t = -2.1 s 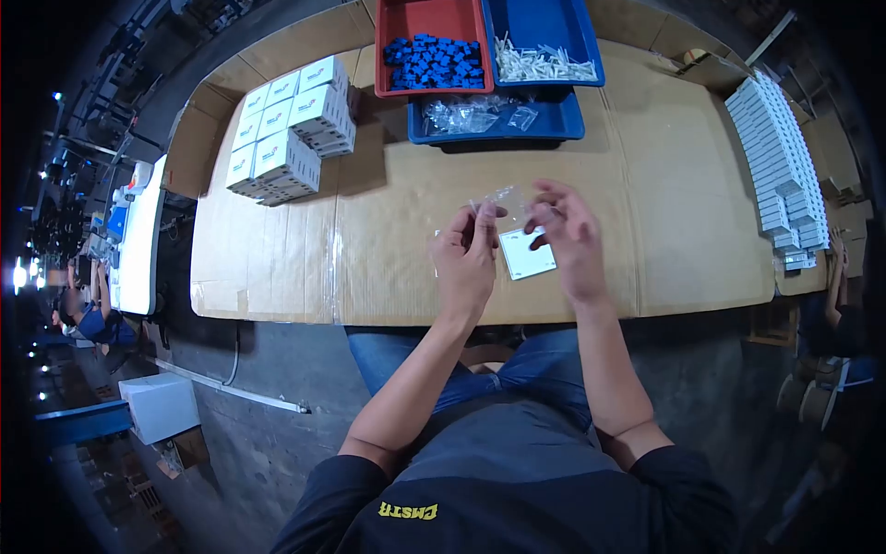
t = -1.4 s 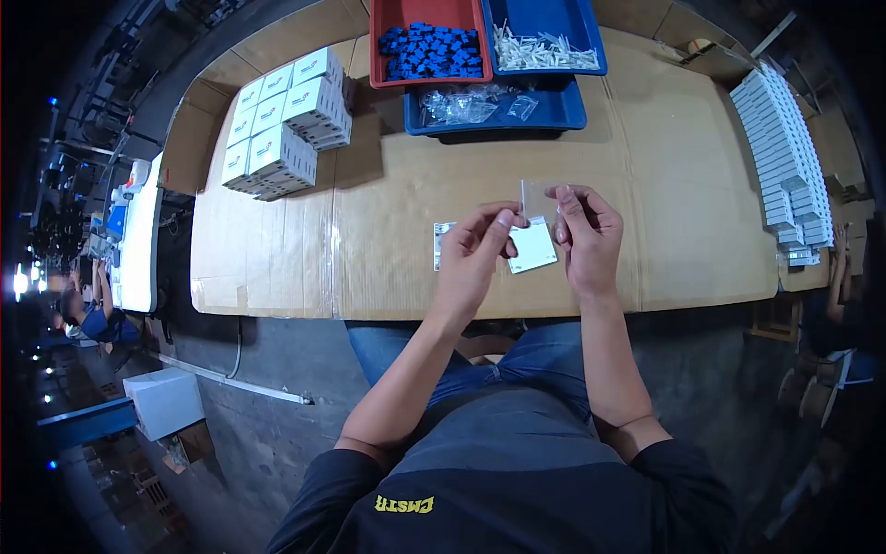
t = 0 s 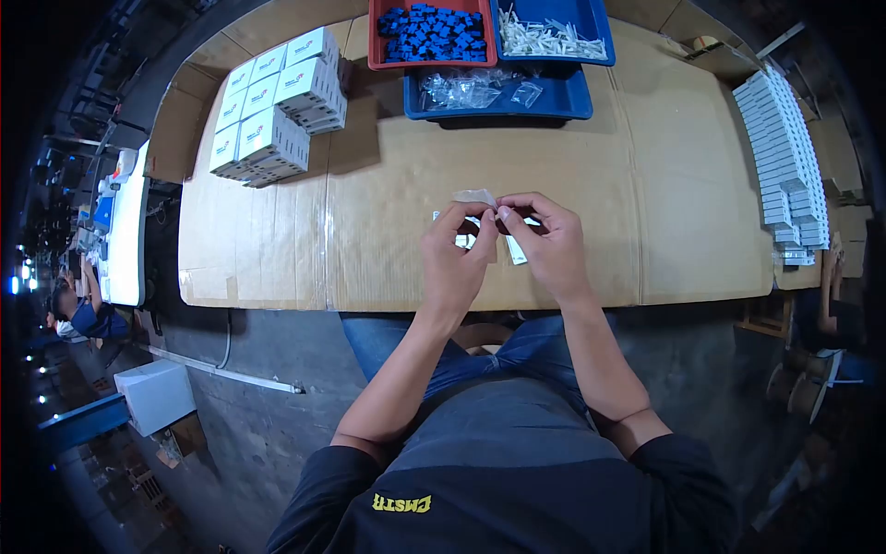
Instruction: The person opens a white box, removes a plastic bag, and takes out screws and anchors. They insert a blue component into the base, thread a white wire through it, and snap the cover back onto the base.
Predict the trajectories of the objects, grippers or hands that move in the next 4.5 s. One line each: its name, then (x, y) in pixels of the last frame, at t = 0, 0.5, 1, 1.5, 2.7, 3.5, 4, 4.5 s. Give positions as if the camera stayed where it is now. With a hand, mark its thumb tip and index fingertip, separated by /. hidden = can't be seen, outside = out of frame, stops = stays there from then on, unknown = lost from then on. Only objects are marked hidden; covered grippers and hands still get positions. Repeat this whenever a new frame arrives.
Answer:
small clear plastic bag: (476, 202) (479, 202) (477, 206) (482, 215) (499, 224) (493, 237) (479, 293) (482, 309)
left hand: (489, 215)/(489, 211) (490, 215)/(488, 211) (489, 217)/(486, 213) (491, 232)/(488, 225) (479, 221)/(482, 212) (501, 251)/(494, 218) (478, 269)/(500, 278) (483, 278)/(505, 289)
right hand: (505, 212)/(500, 204) (505, 220)/(496, 202) (502, 224)/(496, 208) (509, 228)/(504, 221) (513, 216)/(506, 204) (510, 226)/(506, 210) (503, 249)/(483, 257) (488, 277)/(461, 277)

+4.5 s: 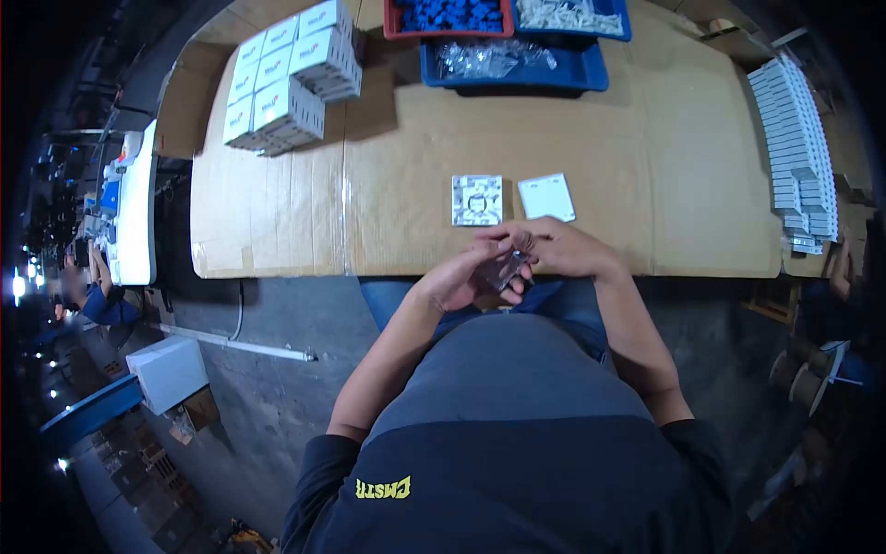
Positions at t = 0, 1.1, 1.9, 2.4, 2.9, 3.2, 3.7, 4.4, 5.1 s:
small clear plastic bag: (503, 270) (487, 223) (468, 179) (541, 155) (506, 155) (488, 176) (466, 207) (472, 178) (479, 175)
left hand: (504, 241)/(524, 252) (475, 200)/(507, 206) (440, 162)/(483, 154) (522, 134)/(552, 149) (494, 137)/(517, 148) (470, 152)/(509, 160) (444, 191)/(480, 191) (447, 158)/(491, 161) (464, 148)/(494, 154)
right hand: (509, 239)/(482, 240) outside outside (557, 140)/(551, 137) (503, 151)/(495, 152) (545, 86)/(535, 91) (588, 12)/(590, 10) (568, 9)/(564, 4) (496, 158)/(443, 131)

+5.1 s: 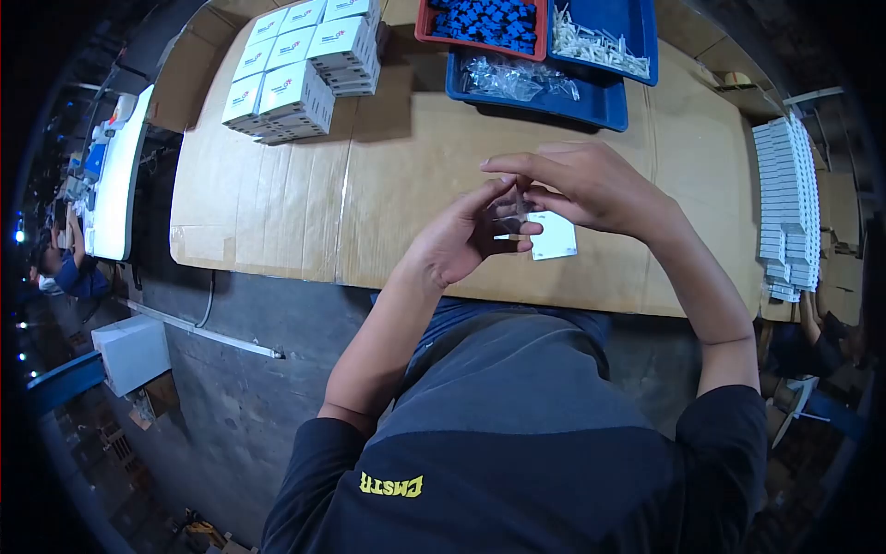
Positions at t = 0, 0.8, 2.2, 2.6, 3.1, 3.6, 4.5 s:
small clear plastic bag: (511, 209) (510, 213) (458, 238) (460, 238) (511, 186) (547, 191) (545, 194)
small white plastic anchor: hidden hidden hidden (578, 7) (601, 95) hidden hidden
left hand: (498, 177)/(525, 187) (498, 179)/(527, 195) (434, 217)/(476, 225) (434, 213)/(480, 221) (479, 147)/(536, 166) (541, 160)/(563, 179) (537, 160)/(560, 179)
right hand: (532, 195)/(489, 159) (518, 193)/(486, 159) (570, 19)/(569, 18) (577, 5)/(582, 6) (608, 96)/(609, 83) (571, 176)/(559, 167) (559, 197)/(547, 201)

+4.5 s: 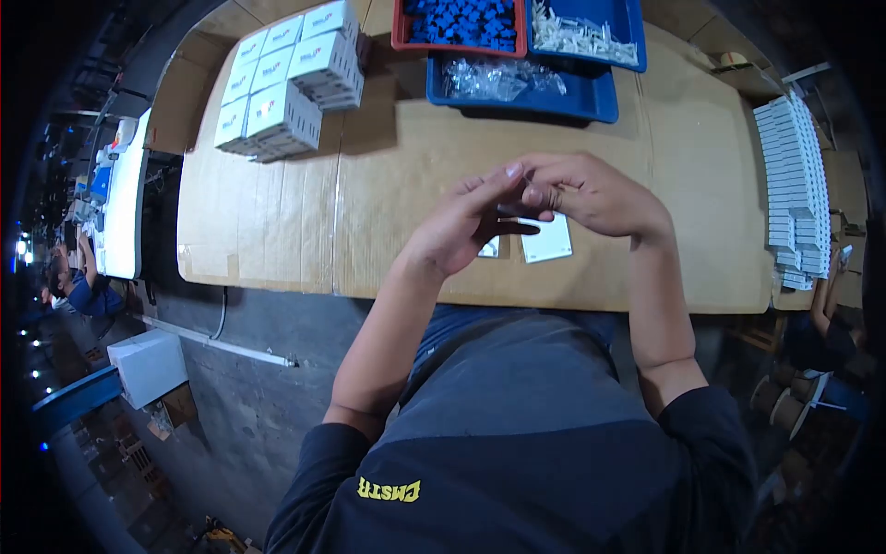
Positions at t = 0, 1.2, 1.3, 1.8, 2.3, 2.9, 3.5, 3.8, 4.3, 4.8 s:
small clear plastic bag: (518, 198) (490, 250) (491, 248) (489, 243) (493, 212) (499, 220) (492, 219) (481, 235) (469, 243) (487, 228)
small white plastic anchor: hidden hidden hidden (614, 23) (529, 155) hidden hidden hidden hidden hidden
left hand: (506, 163)/(536, 181) (478, 232)/(508, 236) (477, 230)/(507, 234) (478, 225)/(507, 228) (471, 182)/(512, 192) (489, 193)/(513, 202) (481, 195)/(510, 201) (468, 216)/(499, 220) (454, 227)/(485, 229) (468, 201)/(503, 207)
right hand: (529, 201)/(522, 205) (592, 48)/(595, 46) (593, 48)/(597, 45) (615, 21)/(608, 19) (538, 148)/(534, 141) (509, 209)/(499, 204) (513, 170)/(501, 169) (594, 46)/(594, 39) (604, 26)/(609, 25) (678, 36)/(673, 26)

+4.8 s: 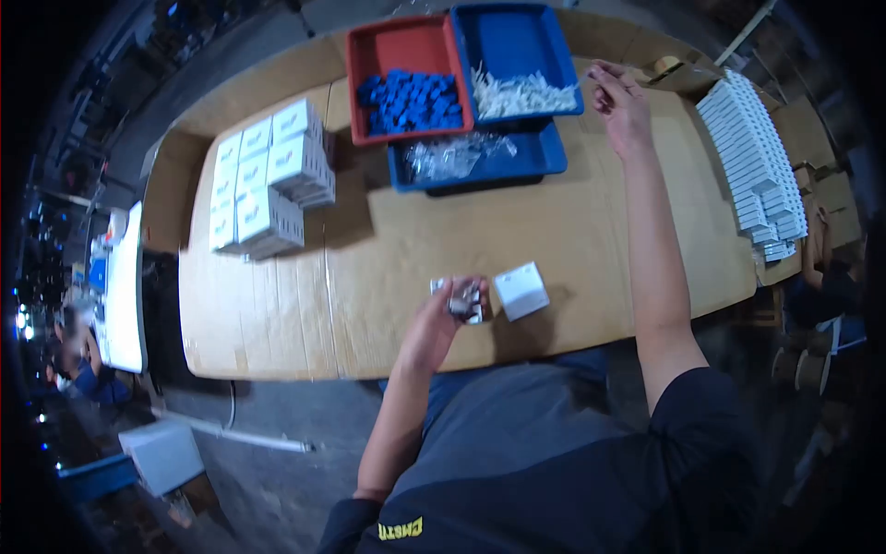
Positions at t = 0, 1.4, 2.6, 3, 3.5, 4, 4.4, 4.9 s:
small clear plastic bag: (464, 299) (458, 279) (464, 271) (467, 268) (463, 274) (463, 270) (471, 268) (472, 277)
left hand: (443, 279)/(475, 277) (437, 257)/(465, 257) (450, 265)/(449, 258) (450, 261)/(448, 255) (449, 264)/(449, 262) (449, 266)/(448, 261) (457, 264)/(457, 259) (461, 266)/(459, 262)
right hand: (599, 73)/(593, 65) (465, 265)/(463, 260) (477, 257)/(472, 249) (483, 253)/(475, 247) (478, 258)/(472, 255) (478, 256)/(472, 253) (483, 253)/(478, 250) (481, 262)/(477, 257)

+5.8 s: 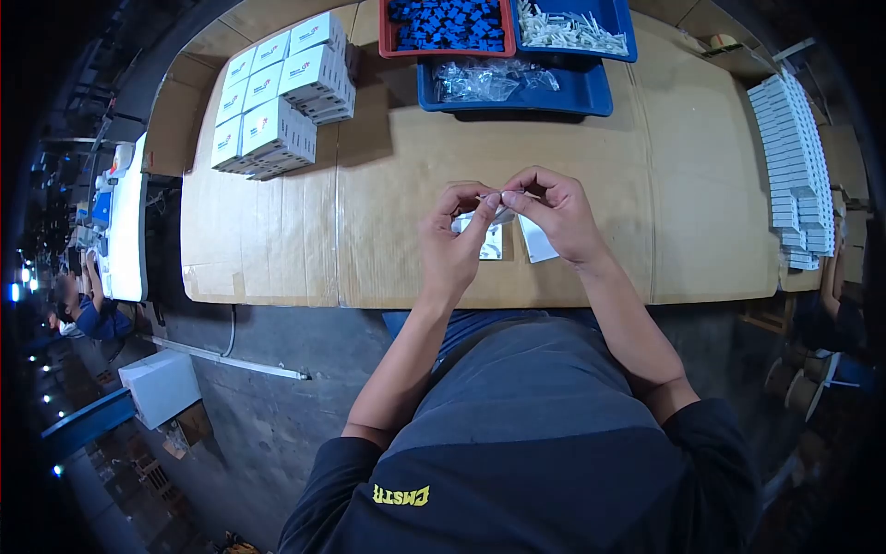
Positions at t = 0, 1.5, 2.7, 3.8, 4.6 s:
small clear plastic bag: (503, 206) (499, 205) (481, 208) (477, 244) (475, 245)
left hand: (494, 201)/(491, 193) (487, 210)/(483, 193) (477, 225)/(471, 194) (462, 241)/(461, 233) (465, 254)/(466, 236)
right hand: (509, 197)/(504, 195) (503, 214)/(501, 182) (499, 206)/(491, 186) (493, 238)/(493, 231) (497, 241)/(501, 237)

